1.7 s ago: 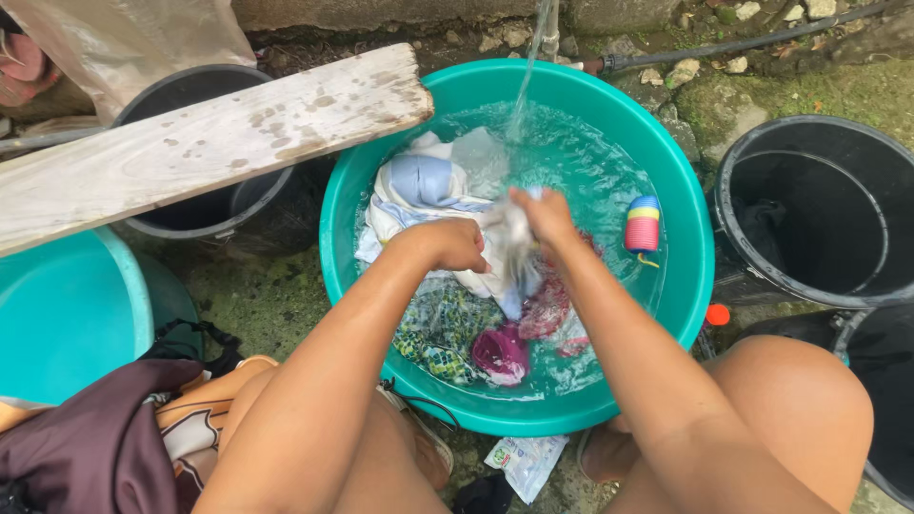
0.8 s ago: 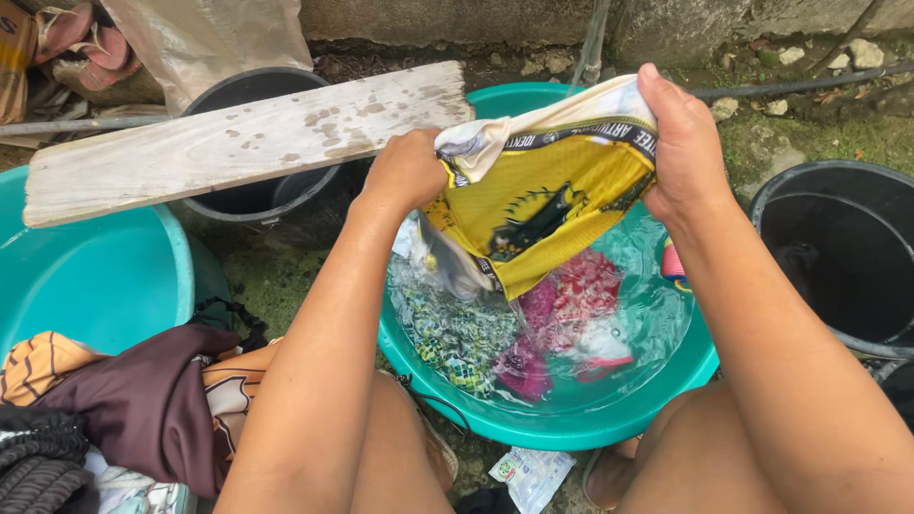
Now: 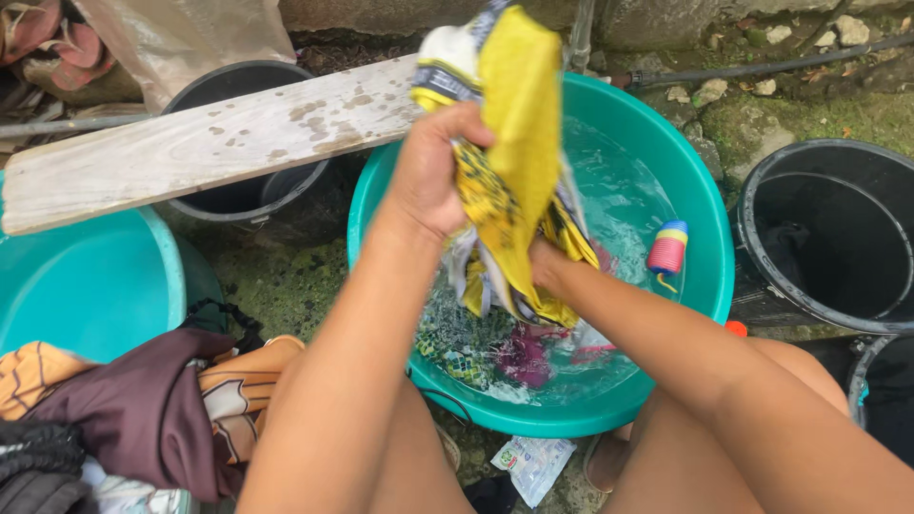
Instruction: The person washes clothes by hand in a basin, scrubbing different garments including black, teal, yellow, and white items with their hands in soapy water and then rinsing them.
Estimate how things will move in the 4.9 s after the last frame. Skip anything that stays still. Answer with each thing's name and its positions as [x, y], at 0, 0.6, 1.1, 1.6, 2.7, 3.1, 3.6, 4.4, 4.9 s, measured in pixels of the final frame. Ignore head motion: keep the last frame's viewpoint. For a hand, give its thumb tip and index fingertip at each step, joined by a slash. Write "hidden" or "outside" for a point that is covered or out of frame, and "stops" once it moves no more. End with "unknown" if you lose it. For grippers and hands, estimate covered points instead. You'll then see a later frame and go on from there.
yellow and black jersey: [511, 164] [505, 219] [496, 249] [586, 149] [477, 135] [504, 183] [473, 290] [474, 210] [508, 170]
left hand: [483, 133]/[522, 110] [387, 232]/[364, 196] [483, 269]/[488, 175] [510, 184]/[511, 180] [416, 89]/[468, 73] [492, 141]/[527, 154] [512, 229]/[510, 245] [471, 142]/[486, 150] [477, 133]/[494, 131]
right hand: [499, 230]/[476, 241] [602, 107]/[607, 127] [519, 237]/[523, 242] unknown

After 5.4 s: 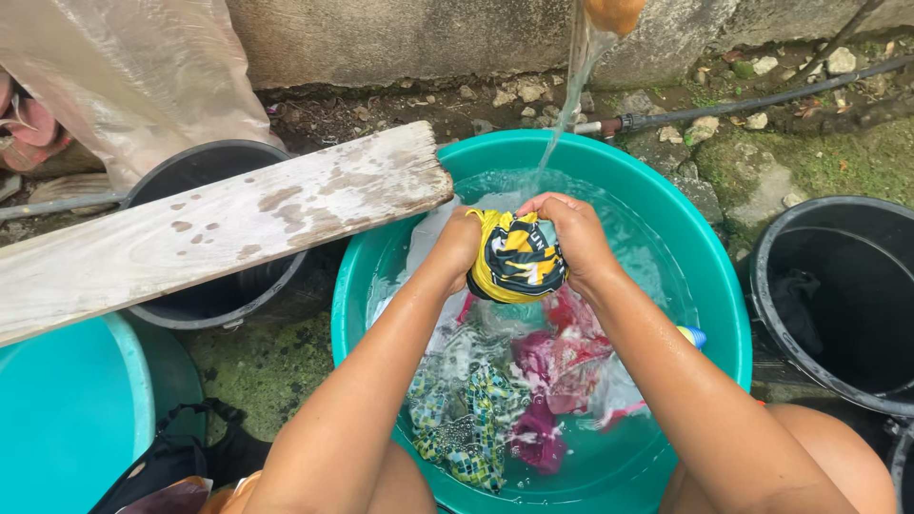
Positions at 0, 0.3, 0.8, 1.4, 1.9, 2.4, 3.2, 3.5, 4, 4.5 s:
yellow and black jersey: [514, 257] [532, 258] [670, 233] outside outside hidden hidden hidden hidden hidden
green patterned garment: [468, 414] [468, 414] [468, 414] [468, 414] [468, 414] [468, 414] [468, 414] [480, 388] [507, 376] [524, 360]
left hand: [478, 218]/[493, 216] [492, 226]/[505, 213] [619, 267]/[601, 224] outside outside outside [474, 383]/[452, 345] [491, 430]/[469, 389] [509, 341]/[522, 339] [497, 364]/[503, 364]
right hand: [540, 208]/[523, 214] [550, 203]/[531, 213] [693, 158]/[677, 159] outside outside outside [486, 390]/[480, 373] [506, 453]/[498, 431] [527, 406]/[541, 399] [510, 388]/[504, 385]

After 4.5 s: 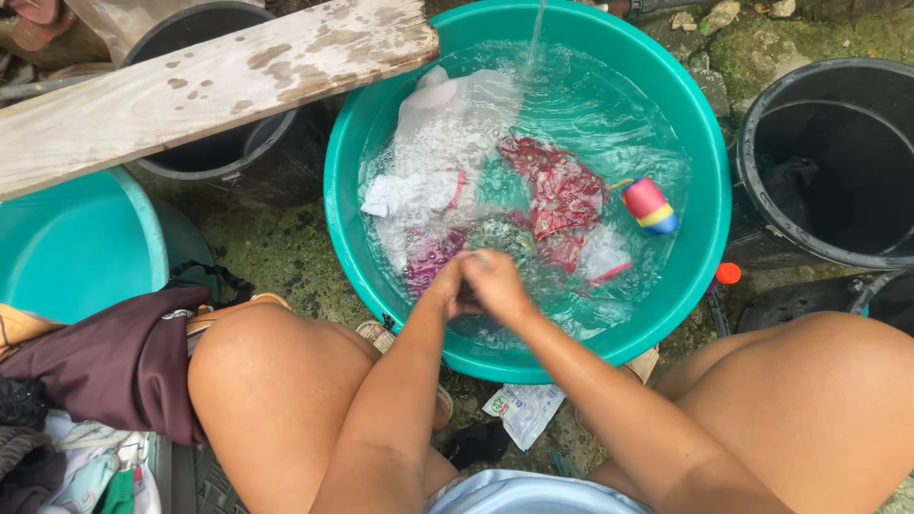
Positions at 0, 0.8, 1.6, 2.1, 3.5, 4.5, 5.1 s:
green patterned garment: [493, 243] [491, 233] [532, 227] [540, 237] outside hidden hidden
white sock with pink trim: [407, 196] [407, 196] [407, 196] [407, 196] [407, 196] [427, 229] [449, 247]
left hand: [469, 251]/[477, 254] [507, 302]/[477, 237] [475, 196]/[517, 196] [509, 202]/[517, 204] outside [423, 273]/[419, 254] [511, 265]/[492, 242]
right hand: [473, 260]/[470, 261] [491, 206]/[488, 212] [580, 185]/[533, 194] [585, 187]/[553, 194] outside [493, 292]/[492, 262] [522, 267]/[515, 267]

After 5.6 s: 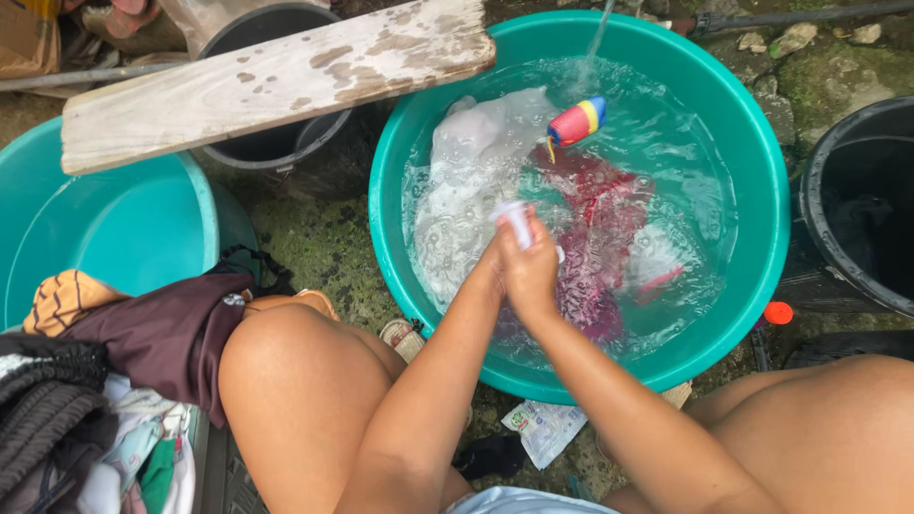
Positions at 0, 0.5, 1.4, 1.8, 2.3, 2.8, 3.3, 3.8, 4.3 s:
white sock with pink trim: [514, 224] [537, 279] [502, 185] [419, 128] [332, 137] [309, 135] [320, 167] [320, 167] hidden
white shirt with black print: [478, 157] [478, 157] [478, 157] [478, 157] [478, 157] [478, 157] [478, 157] [472, 214] [566, 236]
black bucket: [278, 100] [278, 100] [278, 100] [278, 100] [297, 110] [284, 115] [294, 118] [281, 129] [281, 129]
wooden plank: [278, 83] [278, 83] [278, 83] [278, 83] [295, 90] [276, 85] [280, 83] [256, 101] [256, 101]
left hand: [529, 211]/[537, 221] [522, 297]/[506, 242] [489, 157]/[497, 166] [333, 152]/[318, 132] [326, 180]/[314, 174] [292, 152]/[292, 157] [304, 163]/[291, 133] [408, 182]/[425, 164] [496, 231]/[501, 227]
right hand: [519, 223]/[519, 223] [556, 257]/[571, 255] [516, 154]/[500, 170] [436, 115]/[431, 114] [345, 132]/[355, 126] [339, 162]/[323, 127] [419, 183]/[407, 145] [492, 291]/[492, 291] [646, 144]/[695, 162]

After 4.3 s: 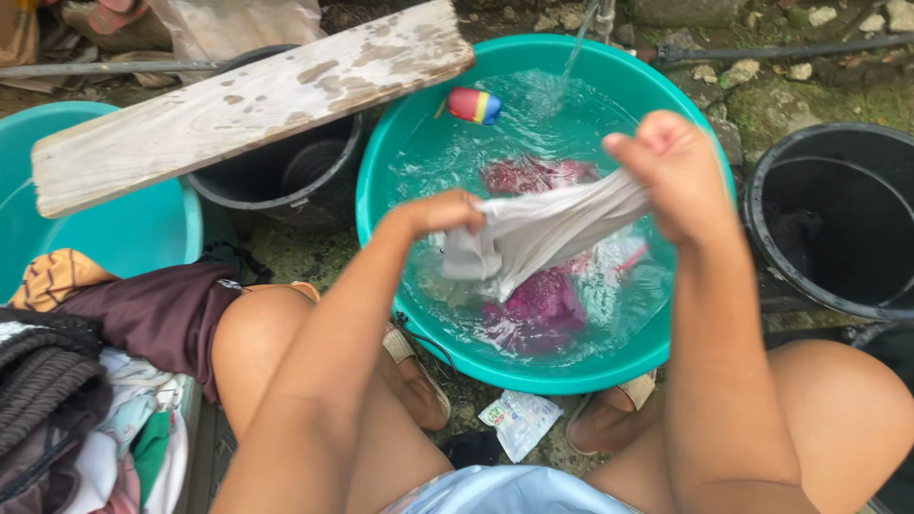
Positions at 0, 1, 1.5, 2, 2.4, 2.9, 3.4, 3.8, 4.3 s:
white shirt with black print: [543, 231] [512, 227] [505, 229] [483, 230] [548, 225] [530, 195] [497, 225] [556, 196] [514, 243]
left hand: [479, 228]/[484, 226] [505, 261]/[508, 271] [534, 233]/[542, 233] [443, 149]/[433, 163] [562, 187]/[587, 188] [539, 210]/[521, 143] [488, 176]/[472, 127] [545, 249]/[541, 234] [553, 161]/[551, 161]
right hand: [611, 143]/[651, 157] [555, 195]/[561, 194] [569, 183]/[563, 165] [615, 200]/[610, 208] [484, 224]/[480, 225] [544, 131]/[540, 143] [556, 193]/[563, 210] [647, 73]/[644, 94] [538, 227]/[545, 213]

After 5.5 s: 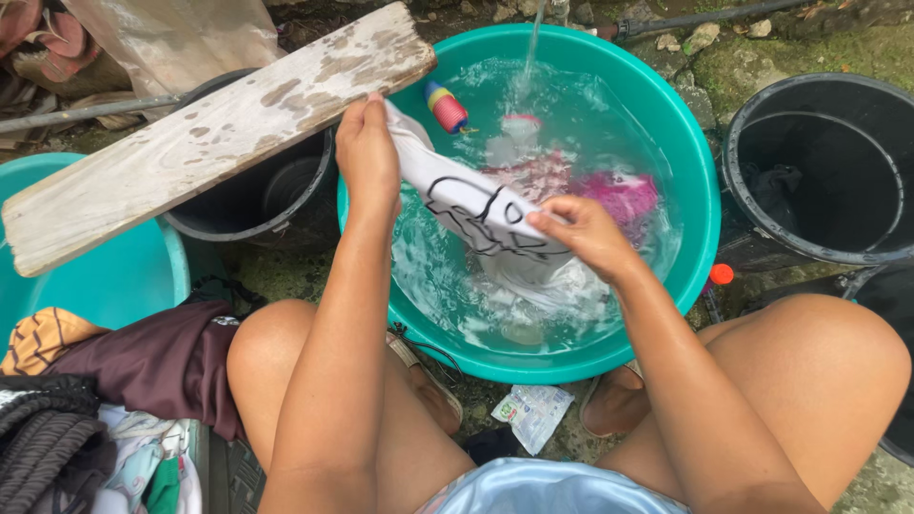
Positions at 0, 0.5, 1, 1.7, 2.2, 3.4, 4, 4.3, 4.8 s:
white shirt with black print: [493, 221] [499, 271] [487, 250] [527, 213] [537, 188] [525, 268] [530, 264] [528, 255] [576, 189]
left hand: [377, 97]/[387, 123] [523, 228]/[530, 218] [475, 187]/[473, 188] [510, 218]/[544, 195] [506, 175]/[485, 162] [490, 268]/[486, 266] [541, 147]/[526, 81] [541, 276]/[484, 186] [504, 186]/[505, 181]
right hand: [532, 220]/[531, 223] [510, 278]/[510, 265] [519, 254]/[513, 274] [514, 189]/[504, 179] [636, 171]/[686, 89] [580, 229]/[576, 233] [546, 216]/[554, 227] [541, 203]/[521, 210] [647, 112]/[608, 119]

